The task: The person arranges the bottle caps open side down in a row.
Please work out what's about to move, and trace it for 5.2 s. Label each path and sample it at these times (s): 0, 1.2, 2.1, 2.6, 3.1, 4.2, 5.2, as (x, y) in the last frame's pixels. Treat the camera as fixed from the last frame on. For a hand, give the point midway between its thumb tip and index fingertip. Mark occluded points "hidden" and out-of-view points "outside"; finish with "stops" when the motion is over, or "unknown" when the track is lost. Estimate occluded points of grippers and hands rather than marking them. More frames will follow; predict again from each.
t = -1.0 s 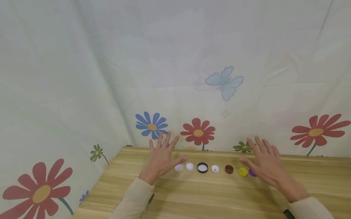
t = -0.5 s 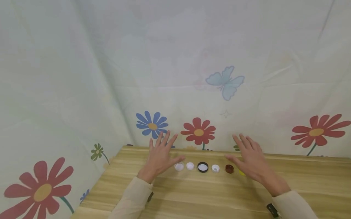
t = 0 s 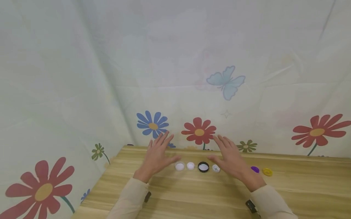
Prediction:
plain white bottle cap: (179, 166) (179, 166) (179, 166) (180, 166) (179, 165) (178, 160) (178, 158)
left hand: (174, 145) (172, 153) (173, 160) (173, 163) (173, 163) (174, 159) (174, 156)
right hand: (206, 145) (181, 154) (178, 161) (178, 164) (177, 162) (177, 159) (178, 154)

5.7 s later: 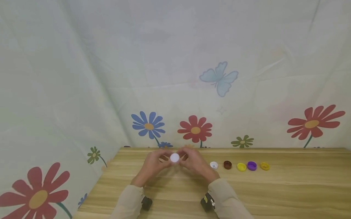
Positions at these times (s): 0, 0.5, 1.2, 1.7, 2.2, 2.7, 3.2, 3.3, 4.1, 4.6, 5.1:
plain white bottle cap: (174, 158) (174, 159) (172, 162) (172, 164) (171, 166) (171, 168) (170, 168) stops
left hand: (171, 157) (171, 158) (169, 162) (169, 163) (168, 166) (168, 167) (167, 168) (167, 167) (167, 167) (167, 168) (171, 163)
right hand: (174, 157) (173, 160) (171, 162) (171, 163) (170, 166) (170, 167) (170, 168) (170, 168) (170, 168) (170, 168) (172, 163)

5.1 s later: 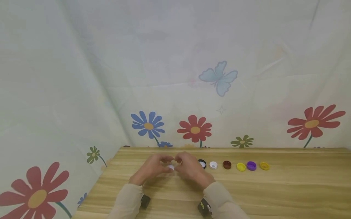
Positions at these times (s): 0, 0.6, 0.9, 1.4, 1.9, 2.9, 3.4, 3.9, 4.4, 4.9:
white bottle cap with red print: hidden hidden (187, 164) (187, 164) (184, 162) (184, 158) (183, 159) (182, 162) (181, 165) (181, 168)
left hand: (170, 163) (177, 161) (181, 160) (182, 163) (180, 161) (180, 157) (180, 158) (180, 160) (178, 164) (178, 166)
right hand: (172, 163) (180, 160) (183, 161) (184, 163) (181, 160) (182, 155) (181, 158) (180, 161) (179, 165) (179, 166)

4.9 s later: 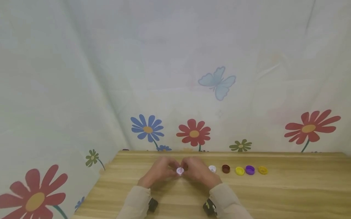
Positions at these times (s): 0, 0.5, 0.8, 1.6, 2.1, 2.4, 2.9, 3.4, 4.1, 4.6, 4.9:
left hand: (177, 170) (176, 172) (175, 173) (175, 173) (180, 167) (185, 164) (191, 166) (190, 167) (189, 161) (189, 163) (190, 164)
right hand: (178, 169) (178, 172) (178, 173) (178, 173) (183, 166) (188, 165) (196, 167) (195, 166) (194, 162) (193, 160) (193, 164)

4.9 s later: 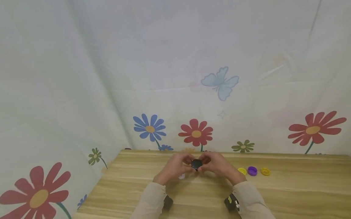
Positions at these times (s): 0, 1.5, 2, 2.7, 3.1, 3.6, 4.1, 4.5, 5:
large black bottle cap: (196, 164) (195, 171) (195, 172) (196, 172) (197, 176) stops
left hand: (192, 164) (191, 170) (190, 172) (190, 172) (192, 166) (200, 164) (206, 165) (207, 166) (208, 167)
right hand: (194, 164) (193, 171) (193, 171) (193, 172) (193, 168) (203, 164) (212, 165) (212, 167) (210, 168)

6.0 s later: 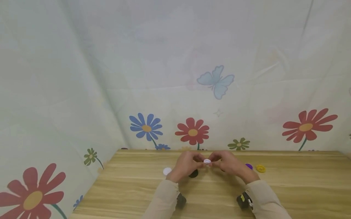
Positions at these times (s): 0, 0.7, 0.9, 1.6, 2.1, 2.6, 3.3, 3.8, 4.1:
white bottle cap with gray print: (207, 162) (208, 163) (208, 164) (206, 165) (206, 169) (205, 171) (206, 173) (206, 173) hidden
left hand: (202, 161) (203, 162) (203, 162) (202, 165) (201, 168) (200, 170) (201, 170) (208, 164) (215, 165)
right hand: (204, 162) (205, 160) (205, 161) (203, 165) (202, 169) (201, 171) (204, 168) (213, 165) (218, 166)

